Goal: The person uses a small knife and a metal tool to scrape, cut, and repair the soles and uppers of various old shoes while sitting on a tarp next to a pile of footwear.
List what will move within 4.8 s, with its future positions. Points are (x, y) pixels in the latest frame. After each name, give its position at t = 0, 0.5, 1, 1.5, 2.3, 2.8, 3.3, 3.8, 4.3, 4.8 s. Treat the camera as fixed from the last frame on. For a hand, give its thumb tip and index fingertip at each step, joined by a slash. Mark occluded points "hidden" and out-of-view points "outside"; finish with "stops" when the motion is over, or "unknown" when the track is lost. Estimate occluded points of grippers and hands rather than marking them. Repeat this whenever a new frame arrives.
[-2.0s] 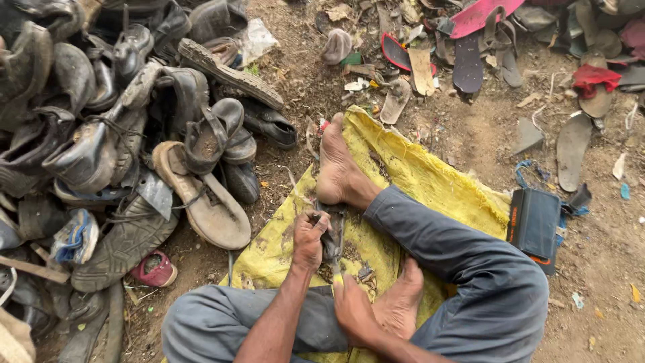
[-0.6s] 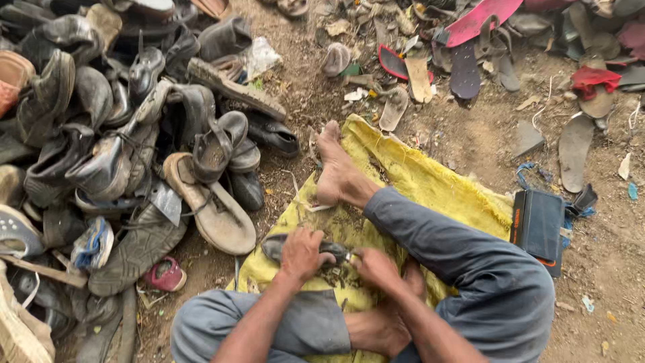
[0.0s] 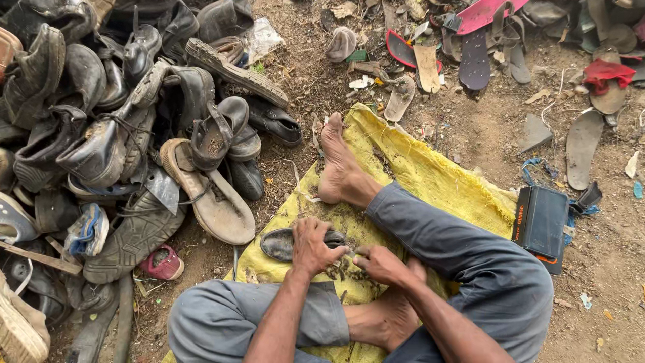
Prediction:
yellow-handled knife: (355, 256) (346, 253) (335, 230) (334, 223) (324, 235) (330, 269) (340, 252) (341, 254) (342, 255) (350, 257)
small black shoe: (300, 244) (297, 243) (299, 234) (308, 228) (306, 225) (303, 228) (310, 224) (324, 226) (324, 220) (333, 222)
left hand: (346, 250)/(331, 229) (341, 230)/(328, 223) (320, 198)/(310, 200) (326, 204)/(310, 201) (305, 197)/(303, 195) (298, 210)/(282, 209) (325, 248)/(311, 241) (334, 241)/(330, 241) (332, 238)/(326, 241) (346, 233)/(342, 232)
right hand: (353, 260)/(354, 254) (347, 260)/(350, 258) (335, 232)/(338, 232) (334, 227)/(336, 234) (322, 239)/(331, 242) (326, 272)/(335, 269) (337, 253)/(345, 253) (348, 236)/(352, 233) (345, 261)/(352, 265) (348, 255)/(357, 260)

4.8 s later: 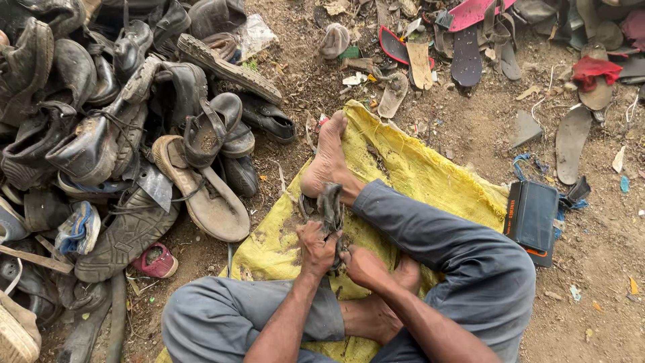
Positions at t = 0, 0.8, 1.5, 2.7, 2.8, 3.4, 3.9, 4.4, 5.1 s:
yellow-handled knife: (345, 256) (341, 278) (339, 301) (335, 236) (319, 241) (314, 255) (314, 265) (315, 233) (305, 252)
small black shoe: (326, 222) (324, 224) (335, 235) (312, 240) (311, 245) (306, 255) (304, 270) (292, 263) (292, 257)
left hand: (340, 232)/(336, 232) (330, 227)/(333, 230) (327, 238)/(327, 236) (291, 239)/(281, 235) (298, 246)/(290, 246) (297, 245)/(292, 252) (294, 266)/(289, 274) (280, 252)/(278, 263) (286, 252)/(296, 252)
right hand: (342, 254)/(351, 259) (336, 285)/(338, 299) (336, 268)/(332, 276) (341, 255)/(335, 243) (332, 249)/(325, 236) (320, 267)/(315, 250) (333, 279)/(323, 267) (322, 245)/(319, 225) (293, 260)/(298, 253)

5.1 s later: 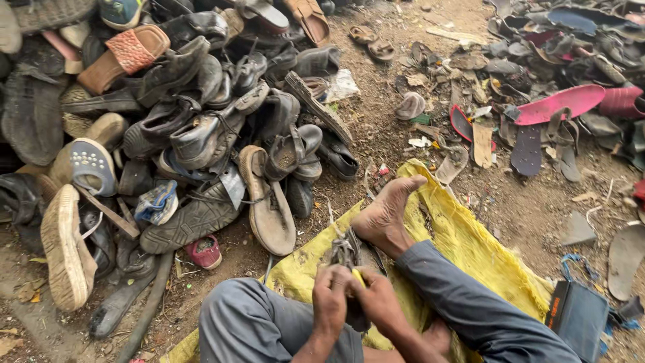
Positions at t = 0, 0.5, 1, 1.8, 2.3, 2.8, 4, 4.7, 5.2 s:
yellow-handled knife: (357, 276) (397, 256) (432, 239) (351, 124) (397, 149) (382, 242) (362, 277) (347, 265) (340, 282)
small black shoe: (345, 277) (375, 264) hidden hidden hidden hidden hidden hidden hidden
large dusty black shoe: (319, 108) (319, 108) (319, 108) (315, 106) (358, 150) (345, 265) (343, 240) (346, 235) (348, 235)
left hand: (342, 270)/(348, 274) (358, 283)/(357, 284) (351, 269)/(355, 277) (241, 236)/(239, 227) (301, 219)/(300, 218) (316, 272)/(319, 267) (338, 259)/(338, 263) (338, 250)/(335, 249) (337, 252)/(333, 247)
right hand: (346, 280)/(349, 276) (384, 252)/(380, 258) (421, 232)/(426, 238) (340, 136)/(353, 134) (378, 166)/(388, 164) (373, 262)/(386, 258) (360, 269)/(361, 263) (350, 266)/(351, 269) (423, 155)/(412, 181)

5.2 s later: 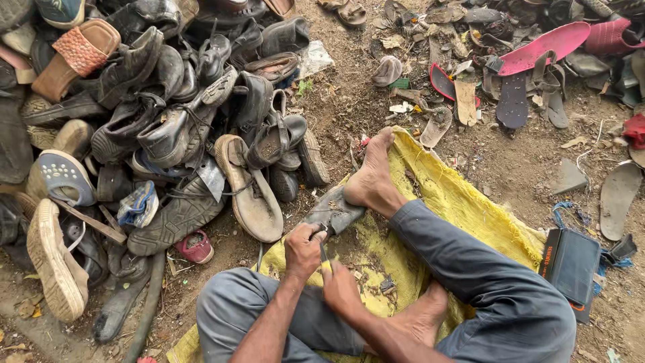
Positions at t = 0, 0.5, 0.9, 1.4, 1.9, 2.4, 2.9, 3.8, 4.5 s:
yellow-handled knife: (326, 264) (335, 304) (375, 306) (382, 304) (388, 303) (412, 286) (383, 252) (351, 256) hidden
large dusty black shoe: (332, 216) (344, 228) (369, 227) (385, 232) (384, 238) (335, 261) (315, 248) (315, 238) (334, 239)
left hand: (322, 234)/(318, 230) (344, 251)/(342, 249) (393, 250)/(395, 249) (403, 230)/(405, 230) (379, 270)/(384, 269) (383, 283)/(383, 282) (357, 230)/(356, 225) (348, 210)/(340, 212) (349, 202)/(347, 203)
right hand: (393, 125)/(388, 153) (391, 127)/(390, 146) (365, 134)/(398, 133) (360, 167)/(398, 131) (385, 309)/(382, 314) (416, 294)/(418, 300) (390, 256)/(388, 265) (351, 265)/(355, 267) (362, 280)/(365, 278)

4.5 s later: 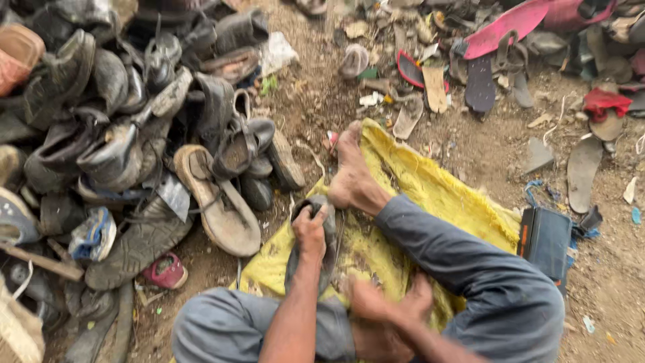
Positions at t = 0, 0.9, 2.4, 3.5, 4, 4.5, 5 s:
yellow-handled knife: hidden (356, 254) (366, 268) (324, 242) (327, 289) (344, 287) (355, 256)
large dusty black shoe: (311, 245) (327, 236) (317, 253) (302, 261) (295, 282) (292, 297) (257, 279)
left hand: (324, 206)/(322, 206) (341, 213)/(332, 208) (252, 232)/(263, 234) (304, 232)/(299, 241) (291, 246)/(285, 252) (295, 266)/(287, 268) (269, 242)/(264, 246)
right hand: (344, 284)/(347, 281) (351, 254)/(356, 257) (356, 125)/(357, 145) (333, 256)/(337, 254) (338, 292)/(338, 286) (348, 289)/(360, 303) (351, 273)/(358, 262)

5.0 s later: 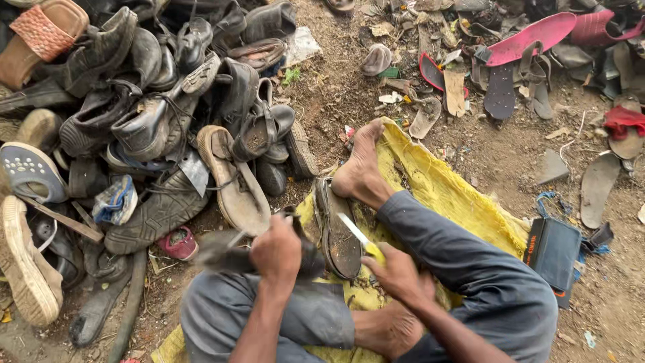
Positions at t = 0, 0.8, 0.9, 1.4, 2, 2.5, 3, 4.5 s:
yellow-handled knife: (367, 243) (380, 238) (385, 245) (384, 254) (378, 233) (375, 182) (468, 162) (366, 225)
large dusty black shoe: (272, 254) (288, 256) (289, 255) (284, 256) (297, 247) (342, 197) hidden hidden
black strapped sandal: (263, 131) (263, 131) (263, 131) (263, 131) (263, 131) (263, 131) (263, 131) (315, 223)
left hand: (286, 221)/(280, 225) (312, 230)/(298, 229) (313, 230)/(298, 229) (345, 241)/(317, 225) (297, 230)/(288, 207) (295, 220)/(284, 209) (332, 233)/(321, 240) (317, 250)/(305, 233)
right hand: (361, 259)/(369, 250) (379, 247)/(384, 242) (385, 255)/(393, 247) (385, 264)/(382, 265) (367, 250)/(372, 243) (343, 207)/(344, 194) (369, 176)/(373, 169) (367, 230)/(368, 243)

